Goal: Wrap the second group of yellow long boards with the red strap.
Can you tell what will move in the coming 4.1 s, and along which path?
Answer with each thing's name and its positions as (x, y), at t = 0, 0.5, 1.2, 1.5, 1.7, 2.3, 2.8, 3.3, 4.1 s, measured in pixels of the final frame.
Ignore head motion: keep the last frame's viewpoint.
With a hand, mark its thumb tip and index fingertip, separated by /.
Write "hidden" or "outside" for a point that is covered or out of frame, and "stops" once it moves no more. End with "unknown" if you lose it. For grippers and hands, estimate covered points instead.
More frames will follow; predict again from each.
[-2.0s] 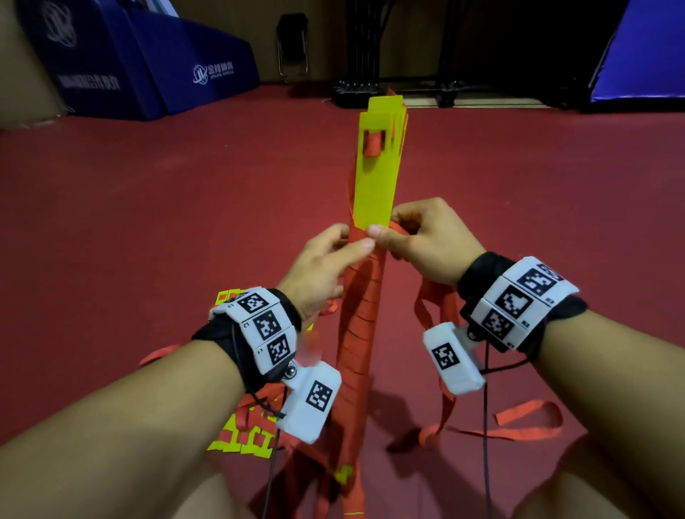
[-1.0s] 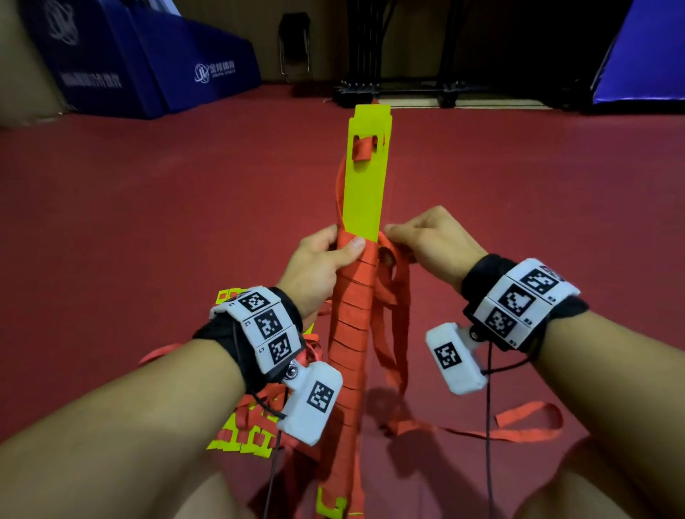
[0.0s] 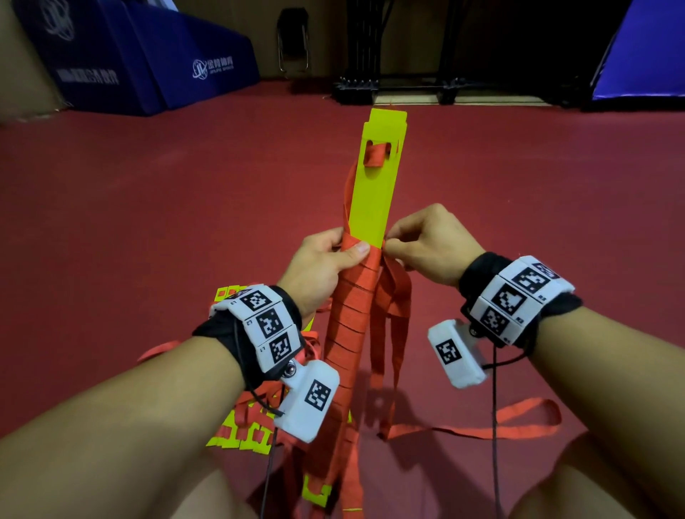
long red strap: (396, 316) (419, 320) (420, 319) (412, 319) (407, 317) (400, 316) (437, 298) (428, 315) (441, 297)
left hand: (365, 247)/(373, 245) (366, 248)/(376, 245) (371, 255)/(381, 247) (369, 255)/(378, 248) (372, 257)/(384, 242) (364, 251)/(376, 240) (363, 244)/(371, 238) (381, 248)/(380, 245) (396, 263)/(377, 252)
right hand: (385, 246)/(389, 259) (384, 237)/(394, 253) (401, 246)/(410, 262) (397, 255)/(394, 269) (403, 263)/(396, 265) (383, 246)/(384, 257) (405, 242)/(401, 257) (340, 235)/(399, 253) (372, 244)/(403, 254)

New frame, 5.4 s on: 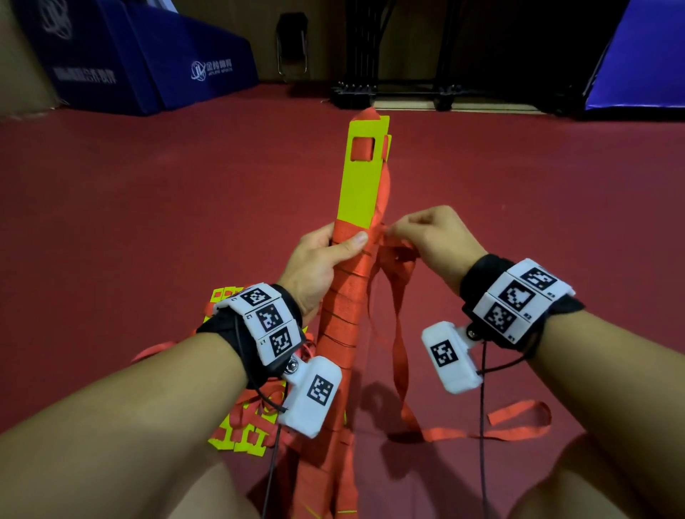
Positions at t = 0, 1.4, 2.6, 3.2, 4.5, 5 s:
bundle of long yellow boards: (345, 302) (340, 300) (335, 303) (340, 300) (356, 289) (342, 286)
long red strap: (399, 310) (440, 314) (395, 315) (429, 317) (424, 307) (421, 292)
left hand: (365, 238)/(372, 237) (364, 241)/(372, 239) (363, 246)/(369, 241) (358, 238)/(361, 225) (359, 235)/(366, 228) (346, 223)/(355, 213)
right hand: (388, 234)/(392, 251) (408, 251)/(397, 268) (414, 252)/(393, 260) (377, 226)/(386, 251) (381, 232)/(379, 231) (385, 228)/(391, 232)

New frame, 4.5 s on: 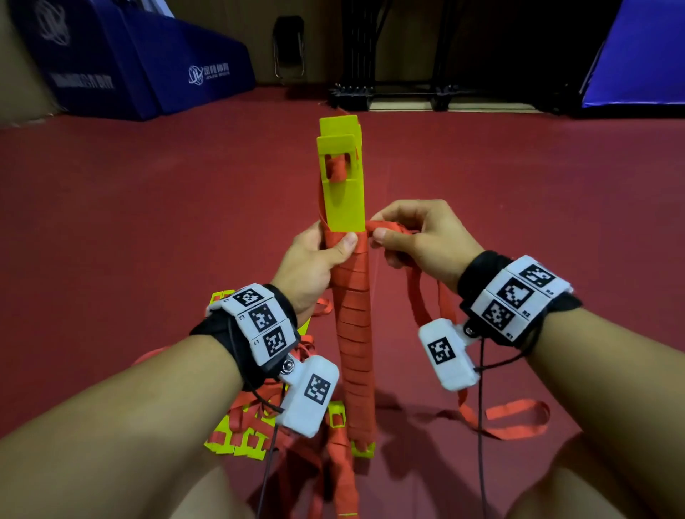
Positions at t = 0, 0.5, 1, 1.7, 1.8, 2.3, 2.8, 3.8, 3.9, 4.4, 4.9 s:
bundle of long yellow boards: (351, 291) (337, 288) (337, 287) (335, 298) (335, 297) (340, 299) (334, 308) stops
long red strap: (420, 308) (416, 293) (409, 281) (402, 312) (399, 317) (401, 317) (419, 304) (382, 330) (376, 330) (380, 330) (401, 329)
left hand: (354, 237)/(361, 230) (340, 226)/(350, 215) (336, 221)/(345, 208) (359, 223)/(366, 219) (357, 221)/(366, 217) (342, 219)/(350, 223) (349, 230)/(353, 230) (344, 230)/(357, 239) (344, 230)/(356, 240) (345, 234)/(357, 245) (350, 236)/(358, 252)
right hand: (376, 234)/(374, 233) (379, 230)/(385, 234) (404, 227)/(398, 237) (372, 228)/(385, 227) (372, 222)/(383, 222) (376, 215)/(382, 233) (377, 210)/(392, 230) (364, 222)/(371, 259) (365, 221)/(371, 241) (376, 240)/(363, 233) (364, 253)/(397, 245)

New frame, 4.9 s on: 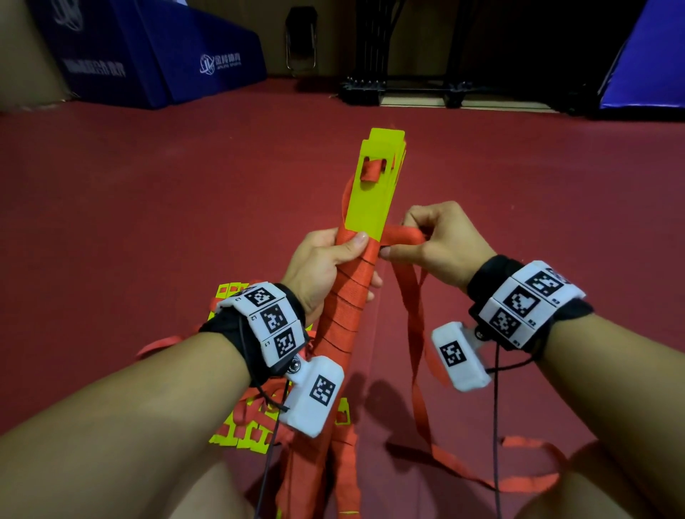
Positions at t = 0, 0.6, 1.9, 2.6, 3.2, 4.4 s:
bundle of long yellow boards: (346, 310) (351, 309) (362, 303) (363, 314) (367, 318) (370, 316)
long red strap: (415, 332) (417, 329) (429, 318) (435, 322) (436, 318) (445, 315)
left hand: (367, 234)/(374, 251) (371, 239)/(377, 247) (365, 242)/(385, 231) (384, 251)/(384, 243) (384, 259)/(384, 244) (381, 245)/(393, 235)
right hand: (379, 252)/(414, 246) (395, 235)/(385, 245) (367, 224)/(383, 245) (360, 234)/(379, 251) (360, 225)/(387, 249) (374, 221)/(401, 244)

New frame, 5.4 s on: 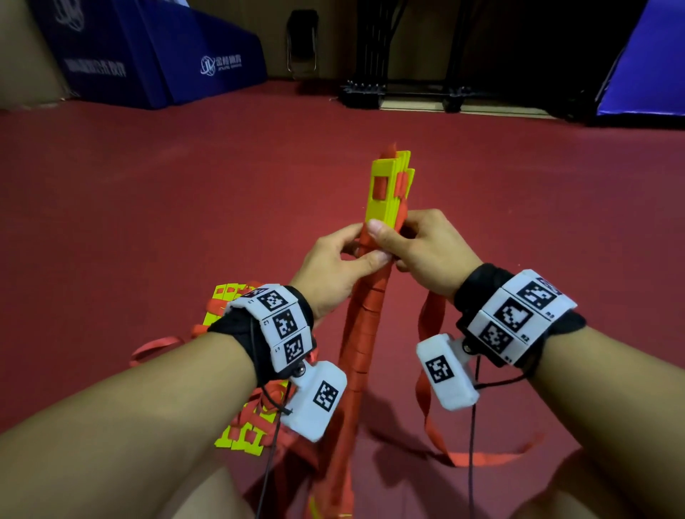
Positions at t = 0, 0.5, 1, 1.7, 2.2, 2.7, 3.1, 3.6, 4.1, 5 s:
bundle of long yellow boards: (363, 321) (356, 335) (364, 336) (374, 318) (369, 308) (384, 309) (380, 307) (377, 309) (376, 294) (366, 308)
long red strap: (430, 323) (430, 320) (441, 325) (441, 330) (446, 323) (443, 323) (446, 320) (437, 327) (432, 316) (435, 324)
left hand: (393, 251)/(393, 235) (375, 256)/(376, 241) (389, 264)/(376, 243) (392, 260)/(383, 243) (392, 253)/(373, 247) (402, 252)/(376, 239) (381, 248)/(379, 239) (393, 263)/(364, 251) (380, 253)/(384, 223) (391, 248)/(372, 230)
right hand: (367, 219)/(374, 249) (368, 230)/(387, 259) (369, 234)/(400, 263) (367, 235)/(393, 262) (383, 226)/(400, 262) (383, 217)/(407, 250) (380, 219)/(408, 247) (356, 230)/(412, 250) (373, 227)/(382, 238) (371, 224)/(387, 232)

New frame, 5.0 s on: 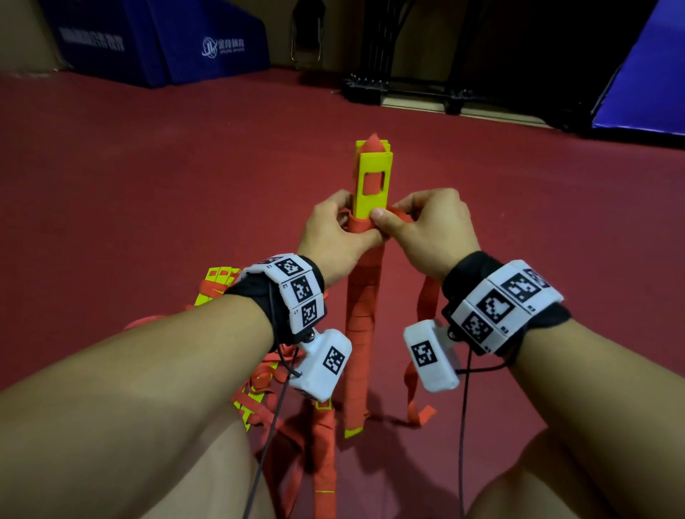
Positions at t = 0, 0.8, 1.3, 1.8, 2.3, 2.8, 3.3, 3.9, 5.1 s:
bundle of long yellow boards: (363, 287) (372, 276) (370, 279) (377, 282) (362, 278) (352, 289) (362, 288) (371, 295) (379, 286)
long red strap: (427, 305) (425, 301) (430, 301) (423, 301) (396, 295) (438, 298) (422, 301) (424, 297) (426, 287)
left hand: (391, 229)/(372, 214) (377, 226)/(369, 214) (389, 226)/(379, 202) (382, 235)/(377, 222) (386, 219)/(365, 197) (387, 231)/(373, 216) (387, 251)/(384, 217) (399, 252)/(385, 221) (387, 216)/(394, 199)
right hand: (373, 206)/(387, 216) (379, 193)/(390, 211) (378, 195)/(397, 221) (350, 212)/(390, 219) (379, 193)/(389, 209) (366, 203)/(386, 232) (364, 201)/(381, 223) (377, 203)/(397, 234) (387, 204)/(403, 173)

